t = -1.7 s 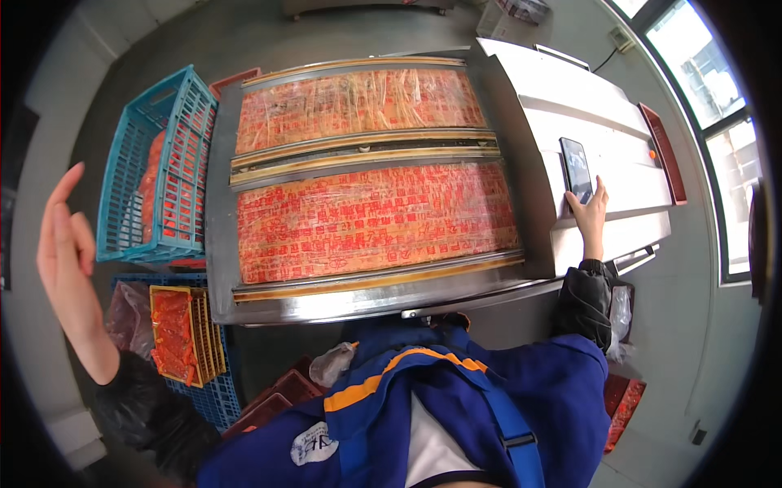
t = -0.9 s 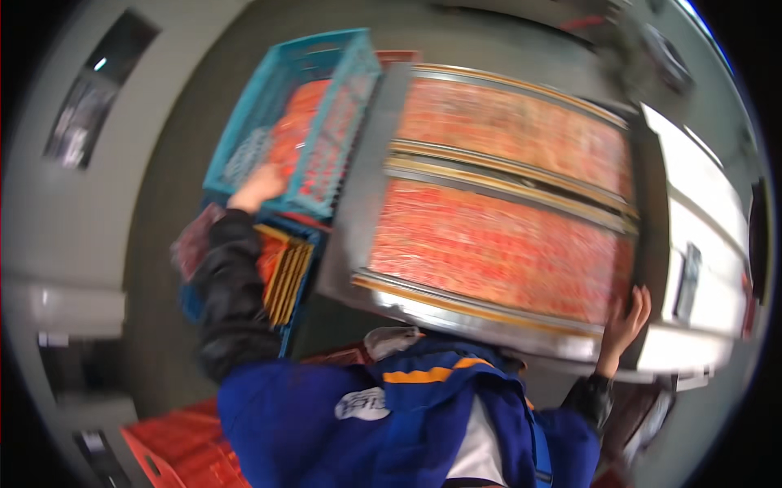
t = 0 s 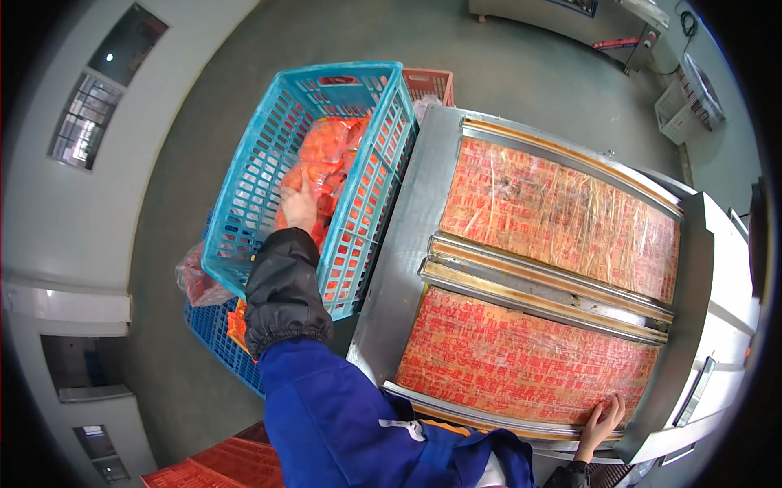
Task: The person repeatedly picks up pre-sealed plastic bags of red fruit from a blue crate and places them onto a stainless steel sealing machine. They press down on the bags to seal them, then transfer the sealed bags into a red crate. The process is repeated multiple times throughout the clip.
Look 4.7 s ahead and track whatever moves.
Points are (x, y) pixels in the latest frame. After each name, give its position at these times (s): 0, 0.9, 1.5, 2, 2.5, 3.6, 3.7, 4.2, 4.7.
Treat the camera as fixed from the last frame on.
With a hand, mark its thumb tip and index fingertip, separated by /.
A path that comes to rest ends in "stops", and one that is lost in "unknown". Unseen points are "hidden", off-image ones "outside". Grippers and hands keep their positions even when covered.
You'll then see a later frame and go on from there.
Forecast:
red and clear plastic bag of orange balls: (303, 195) (574, 364) (556, 388) (546, 392) (560, 385) (561, 371) (563, 371) (562, 374) (553, 374)
left hand: (313, 196)/(301, 172) (539, 371)/(542, 361) (523, 417)/(534, 417) (514, 427)/(526, 425) (514, 428)/(525, 424) (550, 386)/(556, 371) (551, 385)/(557, 372) (545, 390)/(549, 377) (544, 379)/(551, 368)
right hand: (603, 406)/(612, 398) (578, 392)/(597, 368) (572, 353)/(573, 345) (545, 358)/(560, 334) (547, 359)/(563, 331) (564, 390)/(567, 374) (565, 387)/(568, 373) (559, 394)/(562, 384) (561, 379)/(563, 366)

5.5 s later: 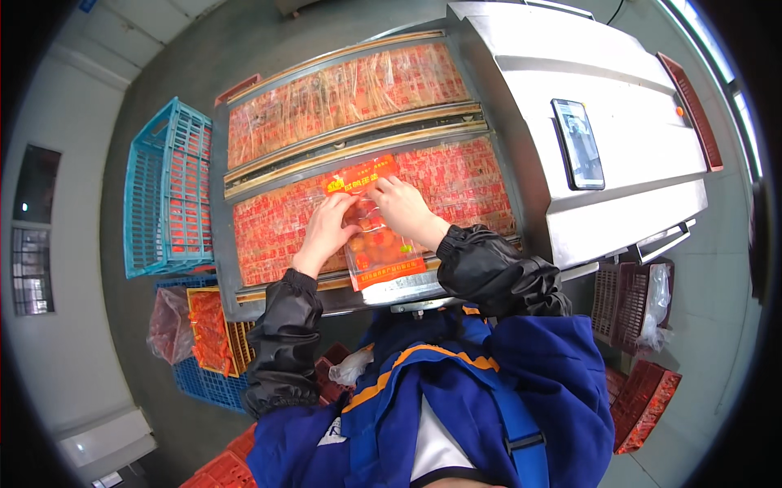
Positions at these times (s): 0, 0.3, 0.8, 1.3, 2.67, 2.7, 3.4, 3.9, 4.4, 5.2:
red and clear plastic bag of orange balls: (375, 223) (376, 224) (371, 217) (374, 225) (417, 215) stops
left hand: (357, 227)/(357, 200) (362, 220)/(358, 189) (386, 288)/(385, 264) (364, 284)/(365, 267) (419, 270)/(419, 255) (419, 273)/(419, 257) (403, 291)/(403, 274) (403, 289)/(403, 273) (404, 290)/(403, 273) (356, 294)/(352, 283)
right hand: (386, 208)/(376, 197) (381, 195)/(377, 189) (406, 280)/(398, 260) (440, 265)/(420, 252) (508, 216)/(501, 210) (525, 202)/(518, 196) (592, 95)/(576, 94) (591, 115)/(585, 117) (565, 119)/(587, 99) (567, 141)/(607, 124)

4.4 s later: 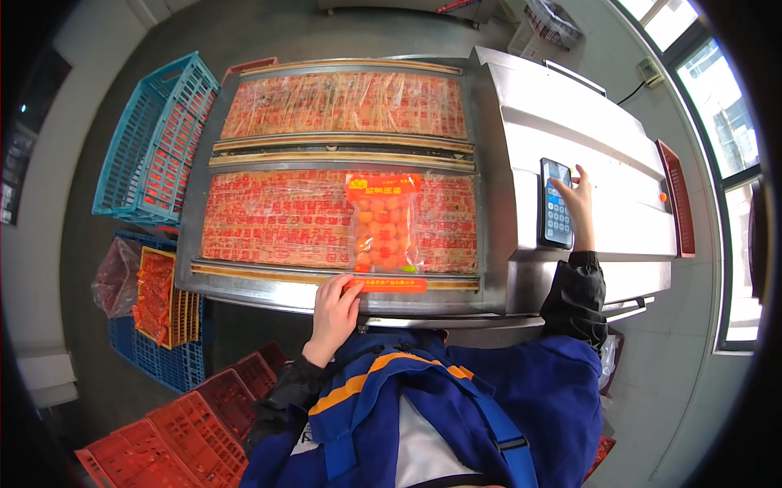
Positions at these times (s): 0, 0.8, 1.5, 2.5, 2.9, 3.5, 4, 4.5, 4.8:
red and clear plastic bag of orange balls: hidden hidden (154, 173) (273, 214) (287, 215) (281, 225) (287, 216) stops
left hand: (356, 301)/(360, 284) (310, 293)/(308, 281) (159, 204)/(156, 202) (247, 250)/(250, 228) (264, 246)/(259, 231) (248, 264)/(246, 253) (279, 257)/(275, 240) (275, 229)/(277, 216) (286, 234)/(285, 221)
right hand: (550, 179)/(576, 166) (547, 200)/(589, 192) (524, 247)/(547, 228) (282, 225)/(284, 221) (304, 228)/(308, 218) (251, 219)/(252, 182) (285, 257)/(283, 241) (293, 236)/(283, 215) (294, 236)/(294, 216)

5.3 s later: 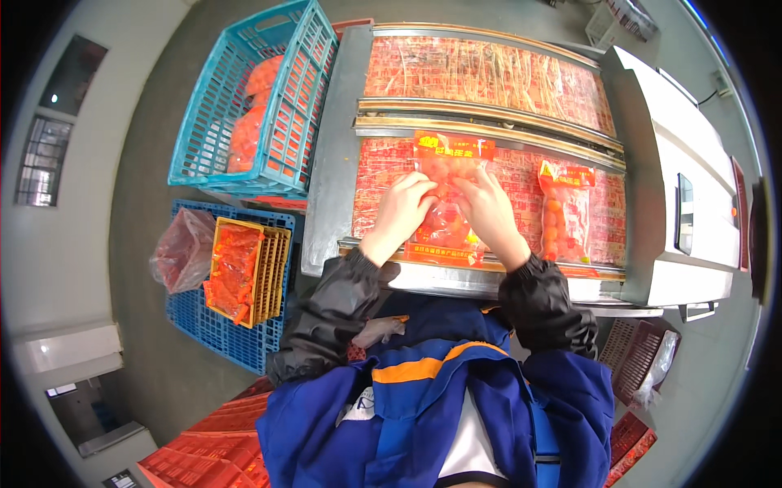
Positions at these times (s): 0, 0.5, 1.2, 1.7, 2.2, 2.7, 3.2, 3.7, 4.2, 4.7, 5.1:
red and clear plastic bag of orange balls: (566, 216) (566, 216) (566, 216) (566, 216) (566, 216) (570, 221) (567, 223) (587, 217) stops
red and clear plastic bag of orange balls: hidden hidden hidden hidden (251, 132) (249, 138) (203, 104) (515, 178) (537, 236) (525, 216) (529, 213)
left hand: (433, 199)/(433, 186) (433, 197)/(439, 180) (432, 188)/(443, 166) (428, 269)/(436, 248) (268, 143)/(251, 127) (265, 144)/(249, 138) (183, 106)/(183, 103) (479, 207)/(480, 192) (462, 229)/(470, 204) (491, 246)/(489, 217) (512, 247)/(516, 230)
right hand: (464, 199)/(461, 182) (465, 206)/(461, 190) (467, 182)/(462, 174) (455, 274)/(453, 251) (566, 228)/(582, 203) (556, 252)/(576, 220) (593, 260)/(597, 253) (603, 250)/(609, 236) (529, 251)/(523, 240) (499, 199)/(502, 161) (523, 249)/(526, 236)

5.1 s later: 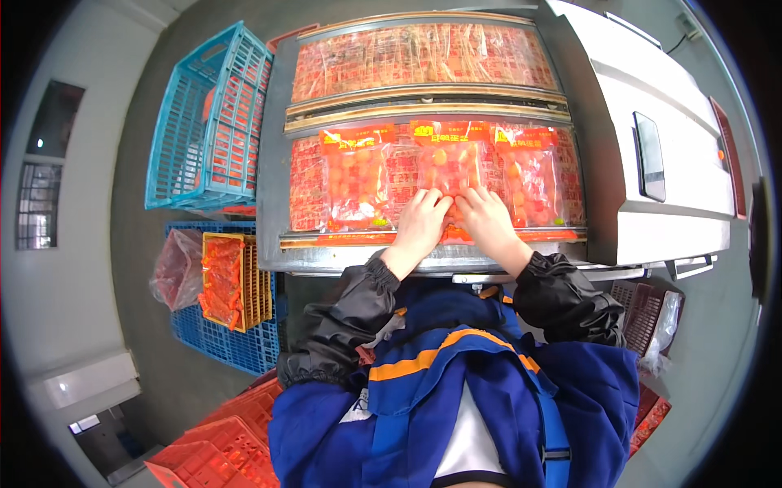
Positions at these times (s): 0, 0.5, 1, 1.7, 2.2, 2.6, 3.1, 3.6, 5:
red and clear plastic bag of orange balls: (452, 179) (457, 185) (426, 177) (426, 177) (426, 177) (426, 177) (462, 185) (461, 186) (454, 181)
stainless steel sealing machine lid: (648, 134) (648, 134) (673, 132) (633, 152) (599, 146) (579, 131) stops
left hand: (449, 217)/(449, 199) (439, 218)/(436, 202) (599, 322)/(647, 167) unknown
right hand: (461, 218)/(461, 204) (505, 229)/(502, 208) (738, 314)/(735, 293) (723, 324)/(721, 308) (521, 175)/(522, 161) (472, 174)/(466, 158) (486, 185)/(472, 179) (492, 176)/(473, 168) (481, 233)/(473, 225)

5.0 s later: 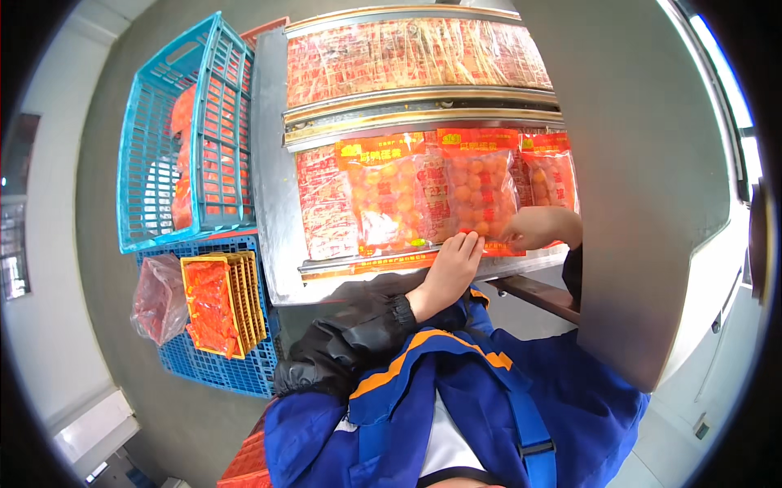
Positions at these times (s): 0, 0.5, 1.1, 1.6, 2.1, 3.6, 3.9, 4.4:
stainless steel sealing machine lid: (660, 189) (660, 189) (660, 189) (660, 189) (660, 189) (524, 125) (562, 136) (684, 174)
black smartphone: hidden hidden hidden hidden hidden (289, 102) (473, 107) (711, 207)
left hand: (474, 259)/(480, 237) (472, 260)/(479, 247) (474, 260)/(477, 243) (498, 264)/(514, 247) (418, 211)/(424, 201) (303, 135)/(207, 119) (481, 145)/(399, 102) (698, 257)/(684, 220)
right hand: (513, 245)/(501, 235) (522, 261)/(504, 240) (529, 244)/(525, 239) (535, 220)/(530, 210) (528, 220)/(517, 209) (564, 360)/(565, 355) (638, 315)/(636, 313) (673, 213)/(685, 202)

